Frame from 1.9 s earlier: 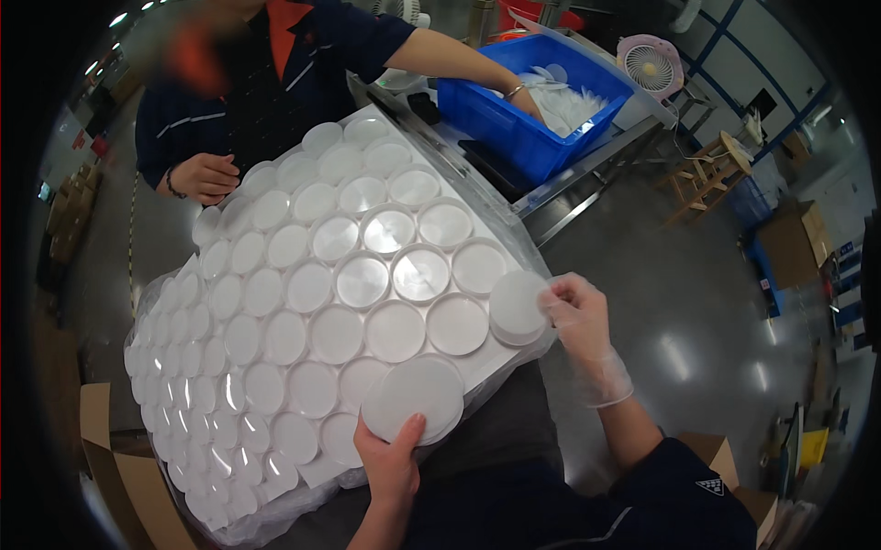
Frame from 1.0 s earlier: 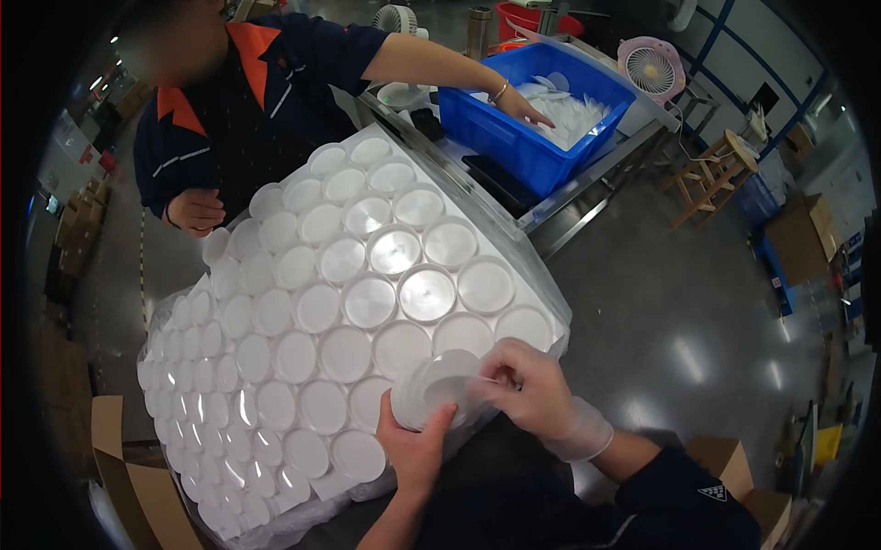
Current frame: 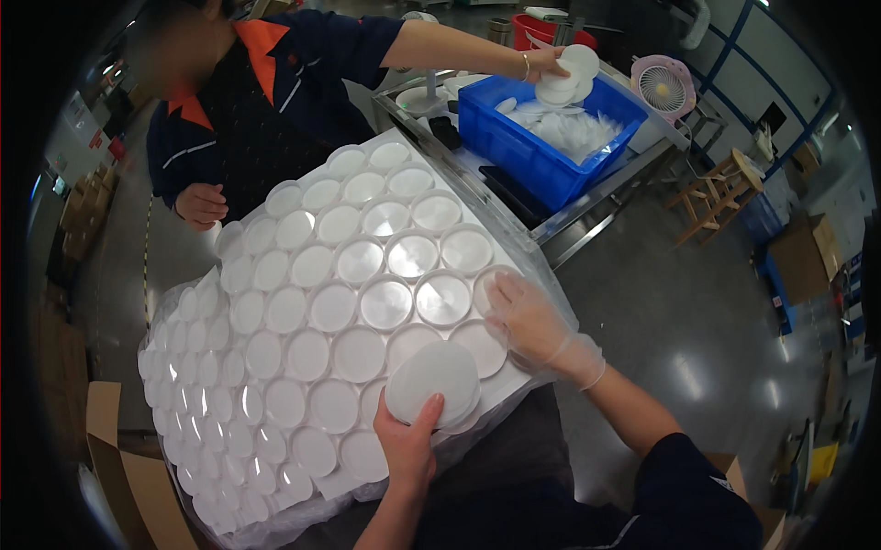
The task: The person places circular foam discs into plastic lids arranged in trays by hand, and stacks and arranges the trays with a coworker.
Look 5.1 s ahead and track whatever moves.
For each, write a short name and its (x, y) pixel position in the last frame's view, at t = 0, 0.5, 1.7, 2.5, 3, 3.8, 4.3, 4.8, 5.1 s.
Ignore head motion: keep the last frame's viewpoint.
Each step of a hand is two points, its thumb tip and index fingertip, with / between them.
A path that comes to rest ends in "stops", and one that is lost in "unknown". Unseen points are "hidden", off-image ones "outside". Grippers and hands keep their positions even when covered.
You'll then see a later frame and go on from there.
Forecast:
stack of white foam discs: (434, 385) (401, 388) (376, 402) (346, 397) (317, 384) (317, 388) (322, 383) (344, 374) (360, 376)
white foam disc: hidden (415, 377) (445, 297) stops
white foam disc: hidden hidden (376, 388) (390, 299) stops
white foam disc: hidden hidden hidden hidden (330, 368) (348, 302) (332, 304) stops
white foam disc: hidden hidden hidden hidden hidden hidden hidden (351, 371) (477, 228)
left hand: (439, 394)/(417, 375) (422, 393)/(392, 377) (374, 395)/(370, 377) (334, 399)/(325, 384) (321, 384)/(303, 373) (305, 397)/(298, 377) (320, 389)/(307, 374) (363, 381)/(333, 364) (353, 378)/(343, 360)
right hand: (489, 316)/(494, 284) (443, 358)/(444, 343) (387, 380)/(387, 366) (400, 295)/(393, 266) (345, 360)/(350, 342) (348, 300)/(353, 289) (324, 372)/(314, 337) (382, 367)/(386, 358) (490, 225)/(492, 217)

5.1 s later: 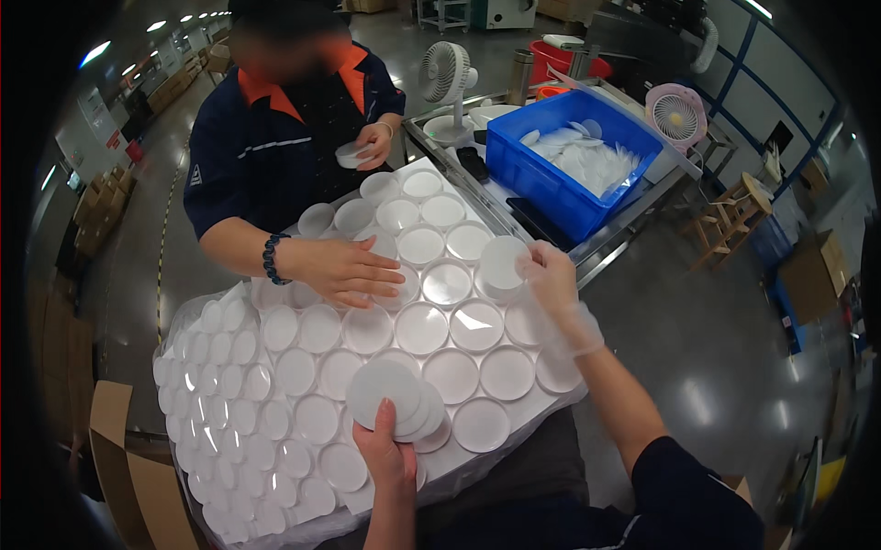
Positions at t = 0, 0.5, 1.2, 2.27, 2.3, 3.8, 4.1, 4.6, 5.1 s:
stack of white foam discs: (394, 399) (412, 393) (412, 403) (402, 545) (410, 545) (350, 495) (354, 493) (328, 493) (306, 491)
white tray of plastic lids: (402, 319) (402, 319) (402, 319) (402, 319) (402, 319) (402, 319) (396, 318) (398, 322) (382, 326)
white foam disc: (504, 261) (490, 278) (496, 284) (496, 284) (496, 284) (496, 284) hidden hidden hidden
white foam disc: hidden hidden (482, 256) (445, 286) (445, 286) (445, 286) hidden hidden hidden
left hand: (388, 401)/(376, 384) (411, 392)/(395, 377) (400, 399)/(395, 382) outside/(396, 528) outside/(395, 528) (354, 502)/(343, 482) (359, 498)/(346, 479) (333, 504)/(313, 477) (315, 506)/(303, 474)
right hand: (517, 259)/(518, 251) (487, 294)/(491, 280) (501, 247)/(502, 248) (450, 538)/(437, 528) (454, 536)/(441, 526) (600, 344)/(597, 338) (576, 345)/(571, 340) (580, 333)/(575, 344) (599, 327)/(596, 336)

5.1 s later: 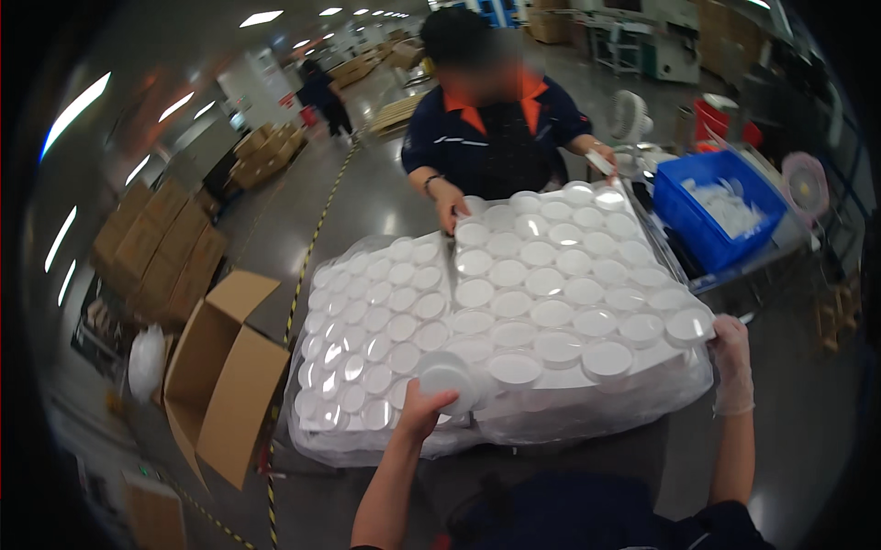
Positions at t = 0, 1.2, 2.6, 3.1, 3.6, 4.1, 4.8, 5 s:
stack of white foam discs: (450, 382) (273, 397) (262, 425) (483, 483) (489, 463) (484, 454) (460, 443) (457, 444)
white tray of plastic lids: (567, 278) (364, 317) (382, 335) stops
left hand: (453, 394)/(452, 371) (269, 406)/(277, 390) (262, 426)/(269, 416) (470, 465)/(493, 453) (471, 449)/(495, 444) (490, 466)/(489, 427) (473, 451)/(450, 423) (472, 453)/(445, 426)
right hand: (716, 324)/(712, 332) (468, 399)/(470, 405) (452, 446)/(461, 458) (475, 452)/(468, 438) (485, 469)/(487, 436) (496, 443)/(500, 417) (490, 441)/(494, 412) (490, 443)/(493, 416)

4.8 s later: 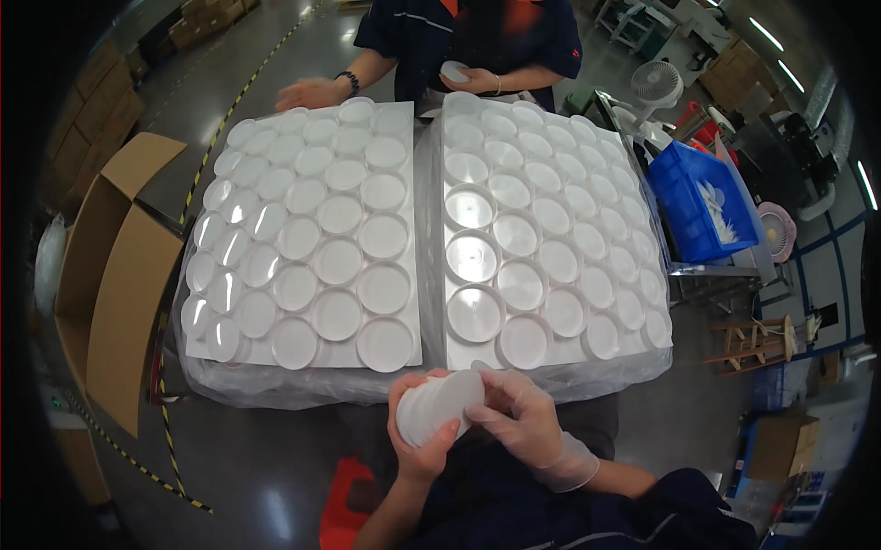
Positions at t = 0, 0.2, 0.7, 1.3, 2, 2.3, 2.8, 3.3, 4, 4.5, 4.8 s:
stack of white foam discs: (436, 410) (431, 410) (436, 423) (431, 430) (429, 427) (429, 425) (428, 423) (425, 401) (416, 384) (428, 391) (450, 394)
white foam disc: hidden hidden hidden hidden hidden hidden (479, 427) (467, 318) stops
white foam disc: hidden hidden hidden hidden hidden hidden hidden hidden (426, 377) (523, 340) (520, 344)
left hand: (456, 423)/(420, 379) (454, 425)/(412, 382) (464, 438)/(433, 388) (451, 448)/(431, 397) (431, 423)/(438, 371) (433, 411)/(434, 358) (424, 438)/(434, 395) (417, 420)/(419, 362) (428, 406)/(401, 349) (423, 410)/(414, 354) (447, 411)/(442, 359)
right hand: (477, 408)/(482, 368) (475, 411)/(482, 375) (475, 419)/(469, 382) (467, 429)/(462, 399) (465, 439)/(466, 423) (469, 422)/(464, 410) (492, 417)/(484, 411) (485, 317)/(500, 299) (464, 351)/(472, 320) (548, 328)/(546, 335) (528, 355)/(535, 338)

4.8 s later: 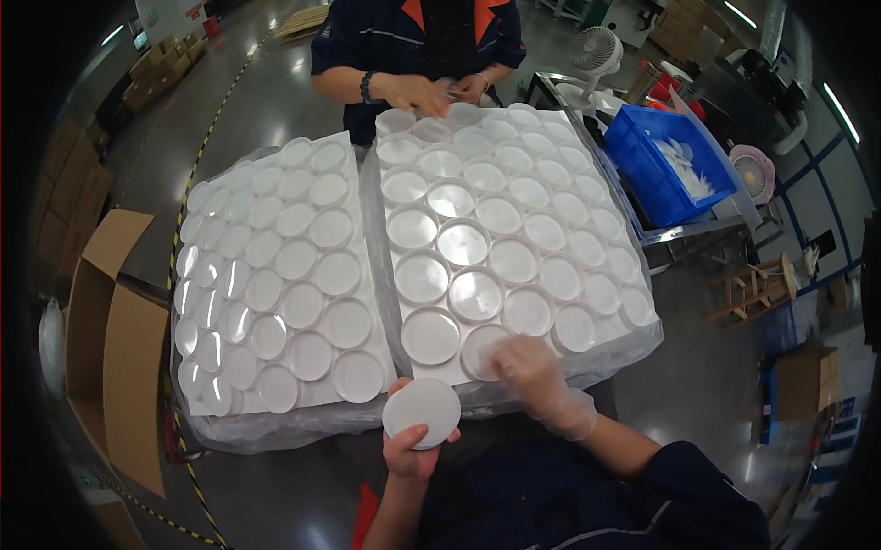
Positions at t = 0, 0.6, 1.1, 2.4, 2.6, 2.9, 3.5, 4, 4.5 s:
stack of white foam discs: (421, 414) (463, 404) (490, 387) (520, 368) (503, 372) (438, 371) (416, 358) (390, 349) (379, 355)
white foam disc: hidden (508, 356) (523, 313) (519, 311) (519, 311) hidden hidden hidden hidden
white foam disc: hidden hidden hidden hidden (548, 351) (493, 305) (468, 287) (468, 286) hidden
white foam disc: hidden hidden hidden hidden hidden hidden hidden (405, 329) (428, 284)
left hand: (420, 431)/(409, 381) (466, 417)/(452, 368) (474, 405)/(482, 350) (515, 382)/(504, 341) (512, 389)/(502, 342) (441, 388)/(423, 343) (417, 377)/(401, 327) (399, 357)/(372, 319) (374, 369)/(362, 329)
right hand: (499, 361)/(501, 343) (536, 343)/(536, 348) (516, 332)/(519, 307) (565, 353)/(575, 322) (541, 366)/(546, 327) (508, 304)/(511, 304) (459, 313)/(464, 293) (431, 326)/(437, 322) (435, 268)/(442, 265)

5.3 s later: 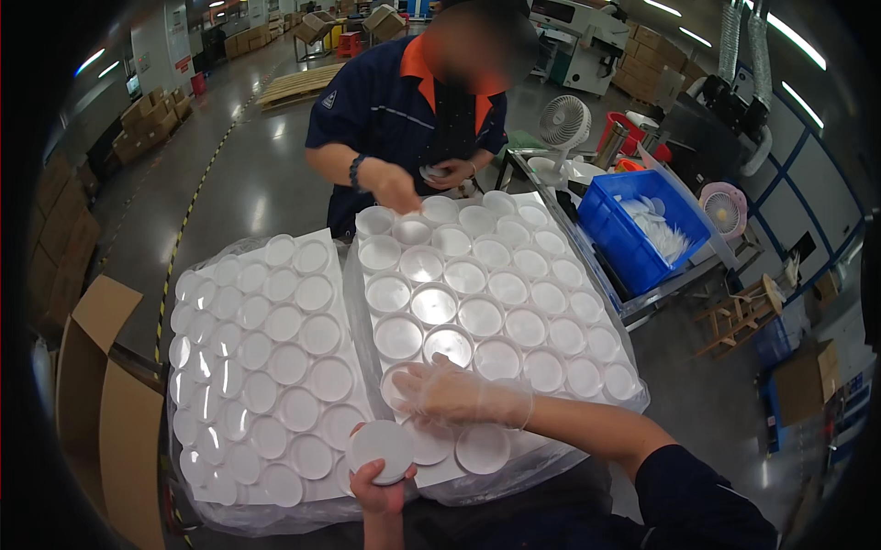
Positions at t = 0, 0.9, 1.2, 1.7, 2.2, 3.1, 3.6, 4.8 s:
stack of white foam discs: (380, 452) (377, 452) (378, 453) (388, 449) (407, 468) (418, 480) (417, 492) (418, 510)
white foam disc: hidden hidden hidden hidden hidden hidden (432, 483) (444, 353)
left hand: (375, 465)/(360, 425) (348, 463)/(360, 422) (356, 463)/(365, 424) (381, 460)/(373, 416) (391, 473)/(390, 438) (435, 484)/(406, 457) (435, 496)/(409, 467) (420, 522)/(409, 485)
right hand: (421, 419)/(409, 403) (409, 325)/(415, 317) (399, 339)/(401, 325) (390, 374)/(385, 341) (418, 466)/(417, 437) (441, 467)/(442, 442) (452, 485)/(458, 478) (448, 368)/(451, 347)

